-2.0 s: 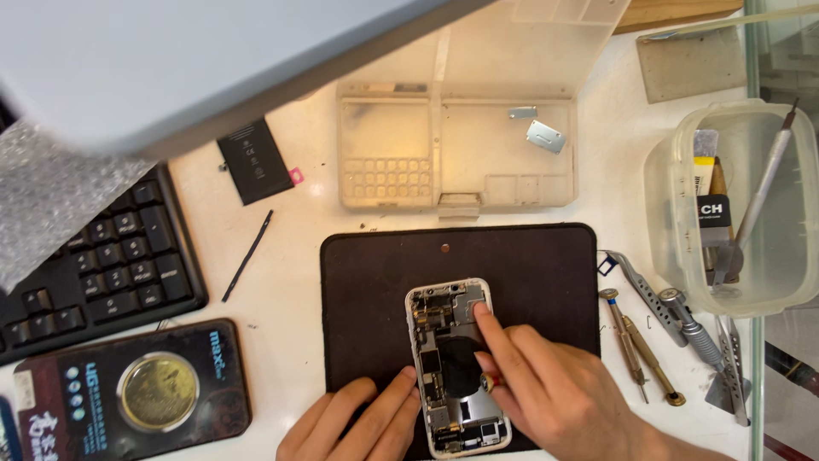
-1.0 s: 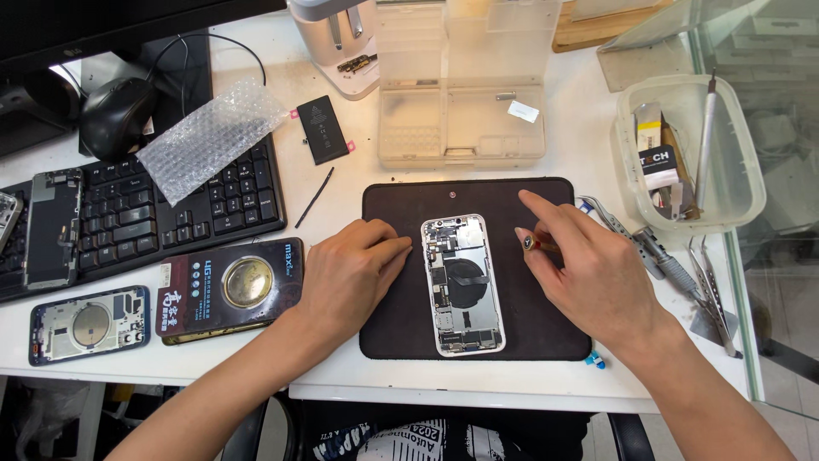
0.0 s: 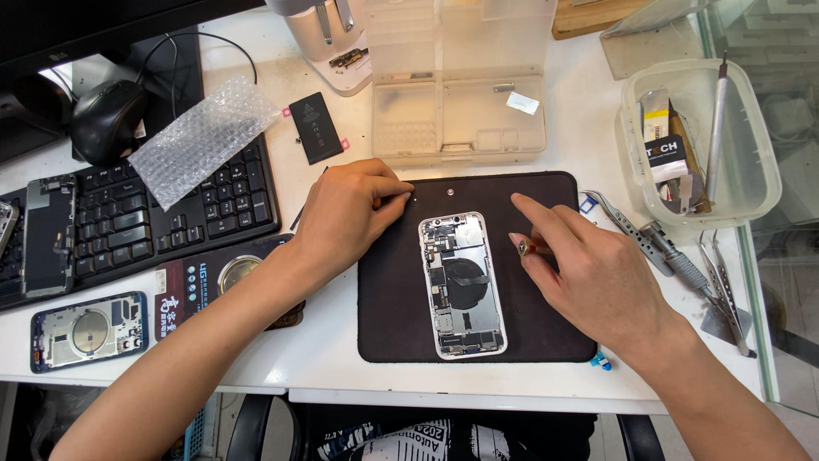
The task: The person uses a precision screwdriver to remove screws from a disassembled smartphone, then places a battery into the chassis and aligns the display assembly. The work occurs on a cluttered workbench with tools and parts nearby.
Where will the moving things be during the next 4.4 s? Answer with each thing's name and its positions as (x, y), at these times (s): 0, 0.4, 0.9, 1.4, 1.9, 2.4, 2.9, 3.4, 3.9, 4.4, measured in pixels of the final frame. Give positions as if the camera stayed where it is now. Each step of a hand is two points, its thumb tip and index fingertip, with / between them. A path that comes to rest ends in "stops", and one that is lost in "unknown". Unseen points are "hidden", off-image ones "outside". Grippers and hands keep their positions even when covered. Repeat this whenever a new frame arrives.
red-capped brass precision screwdriver: (534, 248) (532, 249) (534, 245) (536, 246) (571, 239) (535, 327) (580, 291) (564, 243) (572, 235) (582, 247)
left hand: (403, 199)/(406, 192) (382, 208)/(405, 186) (394, 258)/(407, 221) (407, 331)/(411, 302) (417, 335)/(420, 300) (425, 348)/(426, 316) (373, 304)/(371, 274) (381, 351)/(379, 321) (297, 186)/(286, 160) (316, 152)/(302, 90)
right hand: (520, 250)/(518, 200) (522, 253)/(519, 203) (525, 249)/(521, 200) (526, 249)/(522, 205) (546, 249)/(542, 216) (527, 331)/(520, 313) (571, 308)/(570, 270) (558, 257)/(566, 245) (569, 251)/(577, 228) (585, 247)/(589, 234)

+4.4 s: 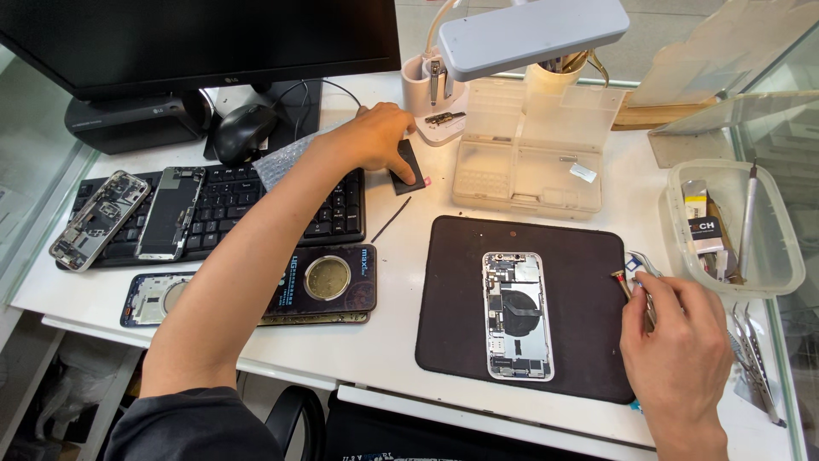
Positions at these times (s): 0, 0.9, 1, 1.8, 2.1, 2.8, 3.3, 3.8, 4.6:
black phone battery: (406, 168) (519, 310) (526, 323) (532, 315) (532, 316) (528, 309) (523, 307) stops
left hand: (408, 185)/(406, 137) (526, 300)/(538, 268) (537, 316)/(553, 283) (546, 307)/(550, 281) (546, 307)/(551, 282) (504, 337)/(508, 305) stops
right hand: (638, 294)/(643, 283) (558, 361)/(591, 297) (561, 350)/(585, 290) (568, 313)/(565, 295) (568, 314)/(566, 294) (545, 339)/(542, 309) (527, 363)/(516, 325) (531, 360)/(521, 323) (532, 356)/(524, 321)

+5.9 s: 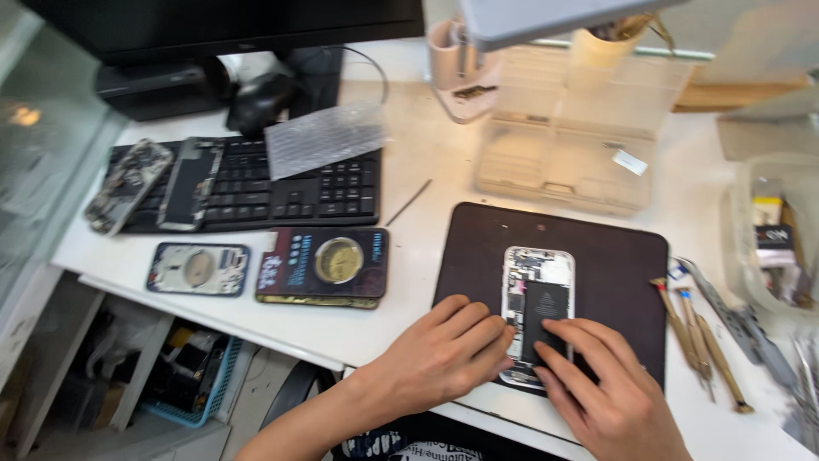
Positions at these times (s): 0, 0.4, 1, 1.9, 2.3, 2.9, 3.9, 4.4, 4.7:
black phone battery: (545, 320) (540, 320) (523, 316) (501, 310) stops
phone display assembly: (191, 183) (191, 183) (192, 189) (457, 265) (585, 240) (547, 275) (526, 250) stops
open white smartphone chassis: (536, 316) (533, 315) (518, 316) (482, 318) (507, 302) (525, 306) stops
left hand: (506, 365)/(507, 332) (364, 296)/(354, 282) (221, 214)/(175, 195) (420, 312)/(417, 198) (496, 365)/(468, 236) (497, 304)/(514, 232) (486, 263)/(485, 250) stops

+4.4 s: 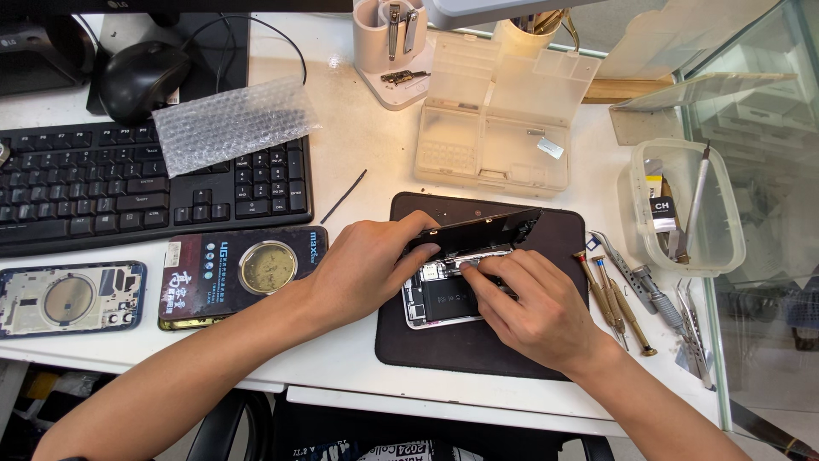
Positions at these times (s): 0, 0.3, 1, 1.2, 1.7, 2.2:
left hand: (435, 253)/(431, 237) (438, 253)/(432, 237) (433, 260)/(431, 246) (430, 262)/(430, 247) (421, 268)/(427, 251) (414, 269)/(425, 248)
right hand: (481, 291)/(465, 267) (475, 293)/(456, 267) (464, 290)/(449, 269) (462, 291)/(448, 270) (459, 287)/(445, 269) (456, 284)/(444, 268)

